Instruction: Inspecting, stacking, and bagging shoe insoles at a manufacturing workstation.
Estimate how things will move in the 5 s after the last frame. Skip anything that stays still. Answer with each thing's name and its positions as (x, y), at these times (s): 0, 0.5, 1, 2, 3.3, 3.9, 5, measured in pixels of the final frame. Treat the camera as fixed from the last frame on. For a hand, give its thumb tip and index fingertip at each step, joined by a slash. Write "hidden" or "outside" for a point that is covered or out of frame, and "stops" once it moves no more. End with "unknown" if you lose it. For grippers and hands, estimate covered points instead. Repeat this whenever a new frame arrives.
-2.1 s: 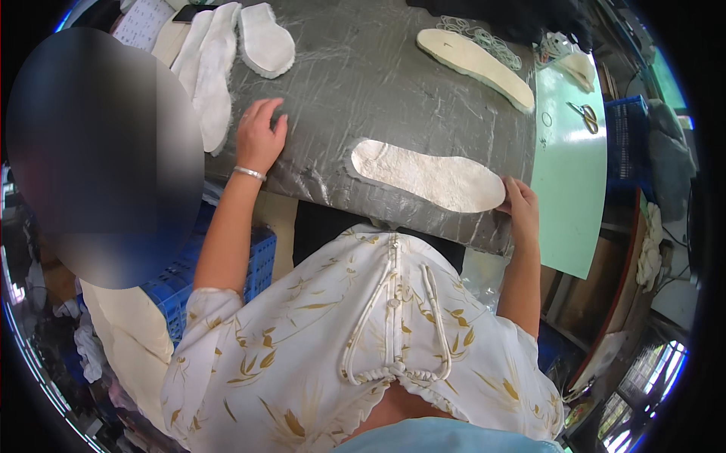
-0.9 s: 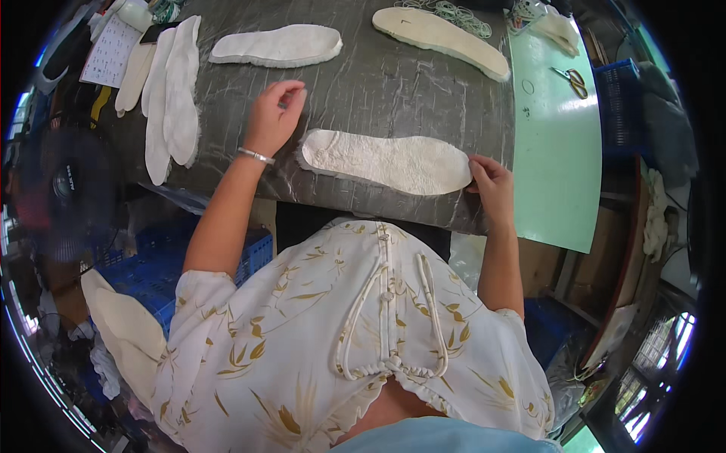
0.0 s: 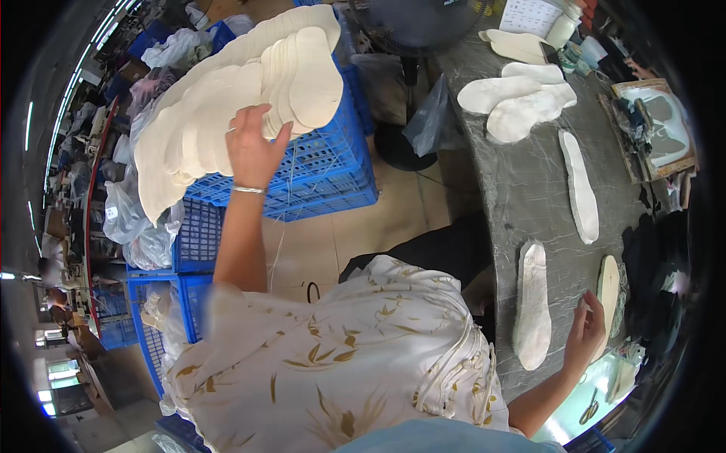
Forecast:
cream felt insole marked 7: (210, 119) (210, 119) (223, 76) (622, 274) (585, 353) (553, 326) (502, 339)
left hand: (288, 131)/(271, 110) (218, 147)/(212, 141) (196, 47)/(193, 50) (673, 232)/(673, 230) (552, 250)/(558, 252) (538, 240)/(545, 236) (517, 254)/(525, 239)
right hand: (584, 304)/(589, 293) (583, 286)/(585, 275) (575, 301)/(578, 293) (671, 253)/(690, 227) (616, 430)/(624, 419) (575, 406)/(577, 405) (540, 394)/(533, 398)

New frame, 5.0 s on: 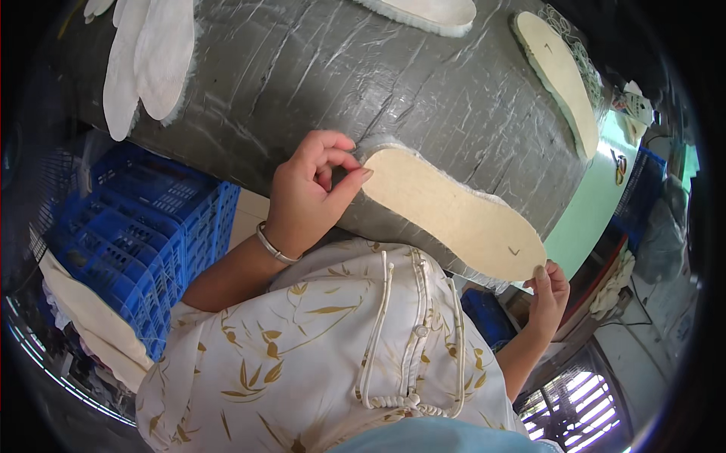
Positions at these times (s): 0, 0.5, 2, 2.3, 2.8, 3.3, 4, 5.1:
white fleece insole: (456, 186) (456, 186) (456, 186) (456, 186) (458, 179) (453, 186) (443, 185) (436, 182)
cream felt insole marked 7: (454, 216) (452, 215) (463, 211) (461, 206) (462, 202) (459, 208) (454, 205) (451, 206)
left hand: (359, 174)/(347, 147) (357, 171)/(343, 149) (348, 178)/(360, 148) (348, 180)/(358, 149) (373, 210)/(397, 139) (376, 213)/(401, 150) (356, 209)/(378, 147) (346, 203)/(359, 143)
right hand: (541, 268)/(536, 272) (541, 276)/(536, 273) (573, 278)/(573, 269) (565, 250)/(564, 242) (559, 264)/(561, 258) (557, 247)/(556, 240) (531, 231)/(525, 229) (514, 228)/(512, 227)

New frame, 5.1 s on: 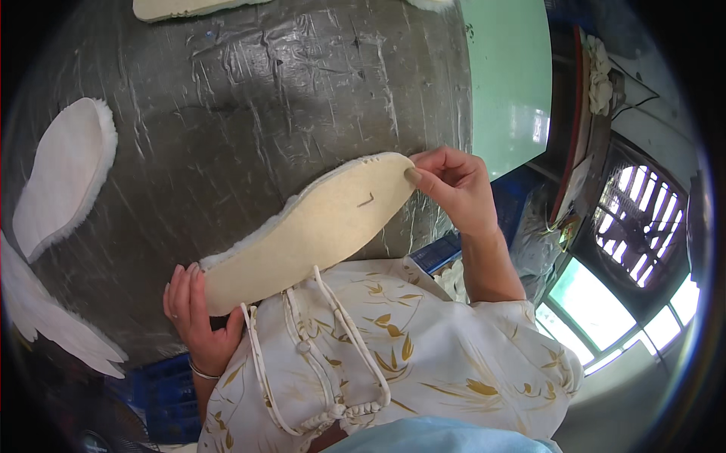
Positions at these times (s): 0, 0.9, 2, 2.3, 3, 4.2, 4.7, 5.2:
white fleece insole: (289, 205) (279, 204) (349, 243) (358, 243) (376, 237) (279, 241) (253, 251) (244, 242)
cream felt insole marked 7: (310, 234) (303, 235) (351, 242) (360, 242) (398, 257) (280, 274) (239, 287) (226, 284)
left hand: (239, 305)/(196, 271) (237, 317)/(188, 275) (379, 174)/(368, 169) (379, 178)/(377, 158) (401, 265)/(419, 190) (277, 288)/(248, 269) (220, 299)/(202, 291) (214, 293)/(202, 283)
right hand: (412, 174)/(410, 171) (402, 175)/(403, 175) (391, 191)/(397, 185) (393, 195)/(399, 168) (465, 209)/(421, 183) (346, 259)/(340, 237) (292, 282)/(280, 276) (256, 281)/(246, 284)

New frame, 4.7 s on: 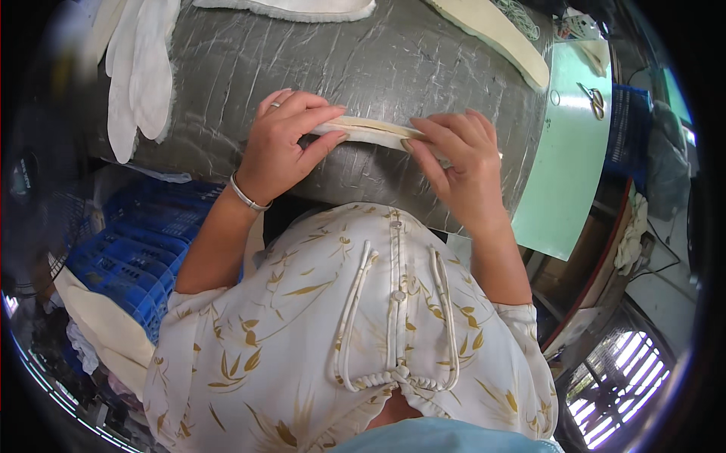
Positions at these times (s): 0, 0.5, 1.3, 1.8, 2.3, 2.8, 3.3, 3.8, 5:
white fleece insole: (374, 137) (364, 131) (344, 130) (400, 109) (481, 135) (380, 153) (376, 157) (344, 153) (287, 145)
cream felt insole marked 7: (374, 126) (364, 120) (343, 121) (398, 90) (475, 111) (389, 142) (384, 148) (347, 142) (287, 133)
left hand: (335, 136)/(339, 114) (337, 128)/(343, 111) (296, 138)/(289, 95) (351, 108)/(358, 81) (450, 145)/(462, 98) (369, 149)/(383, 137) (367, 165)/(380, 137) (336, 159)/(337, 133) (268, 148)/(275, 122)
right hand: (414, 144)/(418, 127) (386, 133)/(385, 123) (363, 131)/(359, 122) (430, 124)/(435, 93) (535, 156)/(538, 120) (421, 174)/(434, 142) (409, 165)/(411, 155) (390, 162)/(394, 147) (302, 146)/(303, 131)

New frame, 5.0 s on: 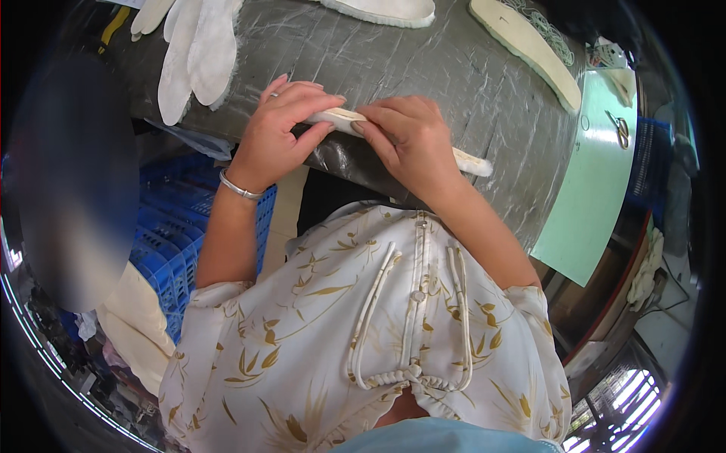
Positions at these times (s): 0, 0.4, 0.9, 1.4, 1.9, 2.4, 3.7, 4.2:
white fleece insole: (349, 127) (366, 127) (373, 135) (380, 130) (390, 129) (384, 137) (448, 183) (394, 147)
cream felt insole marked 7: (352, 116) (367, 115) (373, 124) (384, 117) (394, 117) (388, 127) (417, 137) (375, 122)
left hand: (330, 128)/(342, 104) (315, 119)/(322, 100) (320, 116)/(322, 107) (301, 108)/(307, 86) (295, 109)/(302, 98) (283, 121)/(290, 109) (425, 188)/(450, 160) (340, 184)/(349, 165)
right hand: (365, 129)/(368, 116) (385, 131)/(386, 125) (397, 144)/(401, 130) (461, 164)/(462, 149) (462, 158)/(456, 142) (456, 175)/(455, 154) (476, 183)/(489, 169) (431, 187)/(436, 153)

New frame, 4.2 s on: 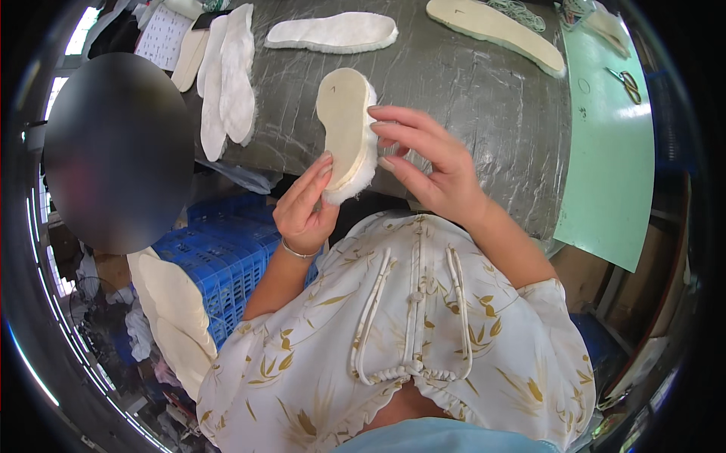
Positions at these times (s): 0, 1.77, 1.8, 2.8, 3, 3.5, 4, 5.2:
white fleece insole: (365, 145) (383, 162) (385, 163) (377, 131) (373, 129) (367, 129) (363, 119) (441, 84)
cream felt insole marked 7: (345, 128) (390, 115) (392, 115) (381, 118) (372, 120) (366, 120) (361, 105) (447, 30)
left hand: (330, 183)/(328, 164) (350, 161)/(354, 140) (352, 164)/(355, 143) (295, 155)/(302, 143) (275, 156)/(280, 143) (271, 154)/(276, 141) (272, 148)/(272, 134) (411, 61)/(416, 45)
right hand: (390, 166)/(374, 133) (413, 148)/(405, 134) (413, 148)/(404, 134) (396, 164)/(392, 141) (441, 123)/(450, 97) (432, 114)/(431, 94) (426, 105)/(423, 91) (488, 58)/(492, 34)

